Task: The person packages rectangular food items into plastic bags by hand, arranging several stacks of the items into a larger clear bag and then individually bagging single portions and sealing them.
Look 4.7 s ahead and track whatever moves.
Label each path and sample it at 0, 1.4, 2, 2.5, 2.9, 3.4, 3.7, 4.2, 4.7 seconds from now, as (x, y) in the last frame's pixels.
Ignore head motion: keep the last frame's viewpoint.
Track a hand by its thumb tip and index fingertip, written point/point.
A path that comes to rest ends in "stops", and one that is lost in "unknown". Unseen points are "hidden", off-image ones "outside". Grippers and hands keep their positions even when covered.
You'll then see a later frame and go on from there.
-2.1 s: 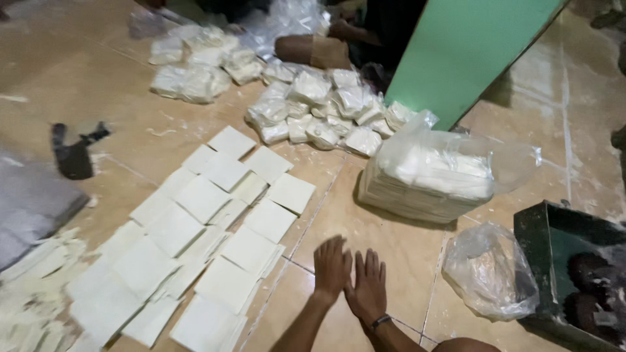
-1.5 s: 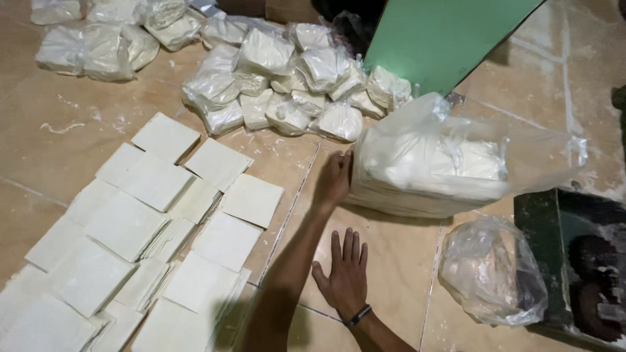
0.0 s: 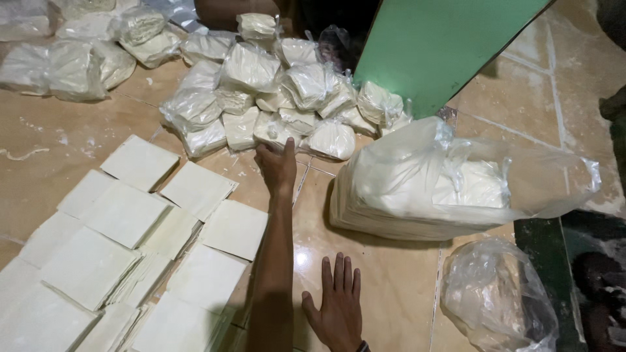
small clear plastic bag: hidden hidden hidden hidden hidden hidden (303, 279) (310, 311) outside
left hand: (290, 146)/(274, 152) (295, 283)/(287, 263) (305, 326)/(297, 306) (300, 327)/(294, 309) (300, 327)/(294, 308) (301, 328)/(295, 310) (302, 326)/(292, 326) (297, 349)/(297, 339) outside
right hand: (306, 300)/(326, 265) (305, 294)/(323, 263) (309, 301)/(325, 269) (309, 310)/(324, 277) (310, 310)/(324, 278) (309, 308)/(327, 274) (370, 261)/(358, 250) (323, 307)/(319, 294) (385, 349)/(370, 335)

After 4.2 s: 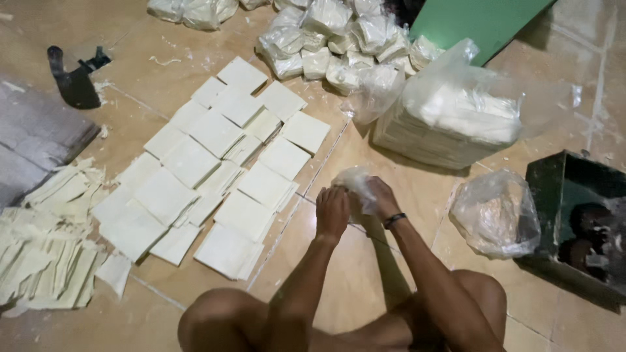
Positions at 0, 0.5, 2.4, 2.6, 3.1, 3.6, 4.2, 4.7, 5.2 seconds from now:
small clear plastic bag: (354, 186) (357, 219) (364, 187) (361, 196) (386, 231) (433, 255) (370, 274) (365, 286) (342, 272)
flat white plastic bag: hidden hidden (299, 140) (300, 144) (369, 192) (410, 231) (401, 225) stops
left hand: (345, 199)/(345, 196) (341, 236)/(345, 238) (285, 154)/(313, 165) (303, 163)/(314, 180) (367, 215)/(349, 199) (415, 269)/(401, 246) (360, 283)/(352, 284) (373, 327)/(348, 279) (331, 286)/(327, 275)
right hand: (362, 189)/(360, 183) (402, 222)/(391, 219) (378, 209)/(379, 210) (374, 214)/(378, 216) (405, 238)/(407, 234) (446, 256)/(453, 258) (411, 261)/(399, 249) (387, 257)/(392, 270) (363, 272)/(387, 245)

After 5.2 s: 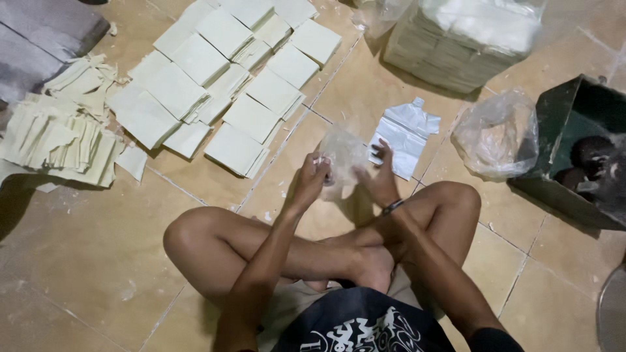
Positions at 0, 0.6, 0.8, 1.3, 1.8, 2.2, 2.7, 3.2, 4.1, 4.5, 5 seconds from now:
left hand: (330, 166)/(327, 162) (329, 167)/(325, 163) (332, 170)/(334, 164) (334, 175)/(309, 148) (329, 188)/(328, 166) (364, 213)/(363, 201) (330, 178)/(324, 167) (304, 152)/(293, 138) (232, 137)/(204, 146) (234, 138)/(209, 148) (230, 133)/(215, 154)
right hand: (361, 169)/(387, 145) (362, 173)/(362, 161) (353, 168)/(358, 163) (348, 175)/(339, 172) (352, 162)/(353, 137) (330, 167)/(330, 156) (335, 176)/(336, 166) (351, 176)/(351, 160) (241, 164)/(263, 168) (241, 169)/(261, 171) (237, 155)/(260, 169)

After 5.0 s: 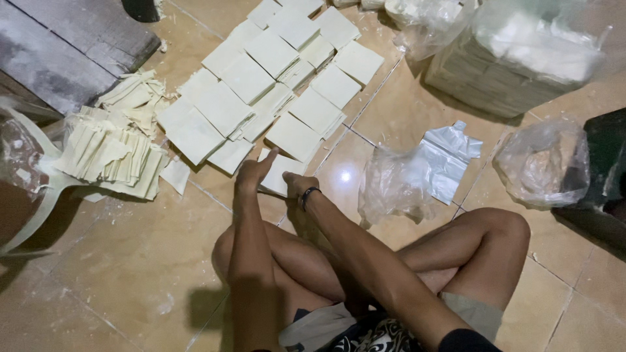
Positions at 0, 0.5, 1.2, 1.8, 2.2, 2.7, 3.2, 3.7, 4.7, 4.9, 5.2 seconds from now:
small clear plastic bag: (394, 186) (394, 186) (394, 186) (394, 186) (394, 186) (397, 182) (393, 188) (384, 184) (398, 208) (407, 200) (396, 200)
stack of square dough wrappers: (281, 174) (285, 177) (436, 256) (425, 249) (444, 253) (438, 252) (424, 226) (419, 205) (396, 202) (405, 196) (397, 193)
left hand: (281, 154)/(260, 172) (289, 164)/(264, 168) (429, 248)/(425, 219) (446, 217)/(415, 212) (438, 236)/(428, 214) (389, 225)/(384, 223) (403, 223)/(404, 221) (405, 238)/(404, 242) (456, 233)/(458, 220) (454, 237)/(433, 214) (422, 252)/(417, 244)
right hand: (286, 175)/(303, 189) (286, 180)/(298, 182) (450, 242)/(409, 222) (426, 252)/(412, 245) (430, 244)/(417, 237) (431, 239)/(419, 245) (421, 221)/(416, 237) (416, 208)/(412, 204) (407, 207)/(394, 198) (411, 206)/(403, 195) (414, 195)/(396, 185)

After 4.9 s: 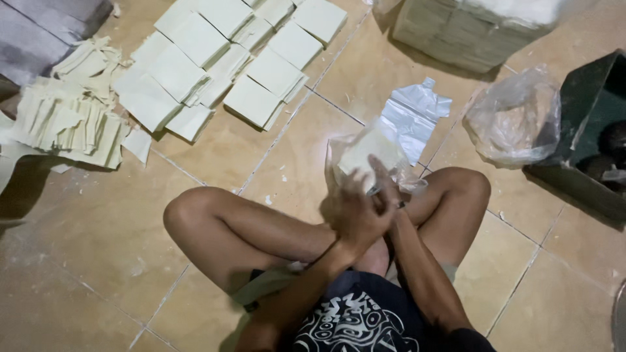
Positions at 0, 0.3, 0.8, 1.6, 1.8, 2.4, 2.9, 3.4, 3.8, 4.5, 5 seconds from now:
small clear plastic bag: (374, 162) (363, 163) (351, 157) (349, 155) (350, 156) (342, 160) (342, 159) (345, 157) (338, 159) (346, 164) (341, 163)
stack of square dough wrappers: (372, 158) (361, 155) (347, 151) (343, 147) (344, 146) (336, 144) (339, 147) (343, 153) (338, 157) (346, 162) (340, 161)
left hand: (395, 190)/(370, 166) (371, 208)/(367, 200) (366, 208)/(362, 200) (377, 188)/(360, 177) (353, 201)/(346, 199) (334, 204)/(322, 188) (337, 202)/(334, 200) (344, 165)/(350, 166) (330, 163)/(327, 158) (341, 164)/(341, 156) (344, 170)/(342, 159)
right hand: (379, 168)/(372, 159) (380, 156)/(365, 147) (361, 167)/(344, 147) (350, 144)/(360, 144) (344, 147)/(352, 151) (360, 178)/(372, 169) (374, 200)/(377, 198) (364, 178)/(360, 158) (360, 167)/(358, 145) (369, 164)/(359, 168) (363, 174)/(359, 173)

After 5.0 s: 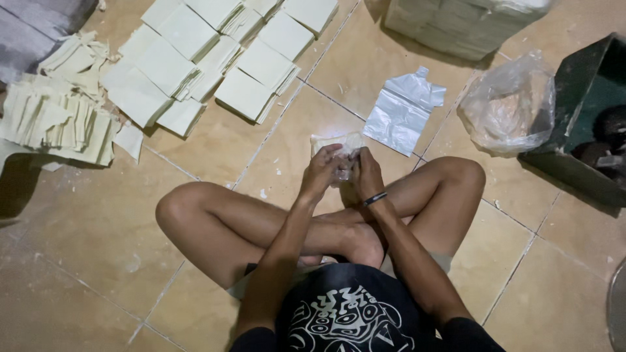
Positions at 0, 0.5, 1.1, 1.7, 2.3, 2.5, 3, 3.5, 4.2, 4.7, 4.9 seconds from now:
left hand: (341, 162)/(339, 151) (354, 167)/(351, 159) (344, 159)/(345, 159) (345, 173)/(351, 167) (337, 170)/(337, 169) (345, 174)/(338, 178) (338, 188)/(331, 201) (351, 166)/(356, 156) (355, 164)/(357, 168) (355, 162)/(353, 164) (351, 164)/(350, 165)
right hand: (360, 165)/(356, 164) (352, 164)/(352, 160) (352, 158)/(353, 157) (349, 169)/(359, 163) (351, 166)/(354, 165) (353, 165)/(354, 165) (370, 150)/(372, 154) (359, 166)/(359, 166) (359, 160)/(359, 159) (363, 170)/(360, 165) (360, 171)/(357, 165)

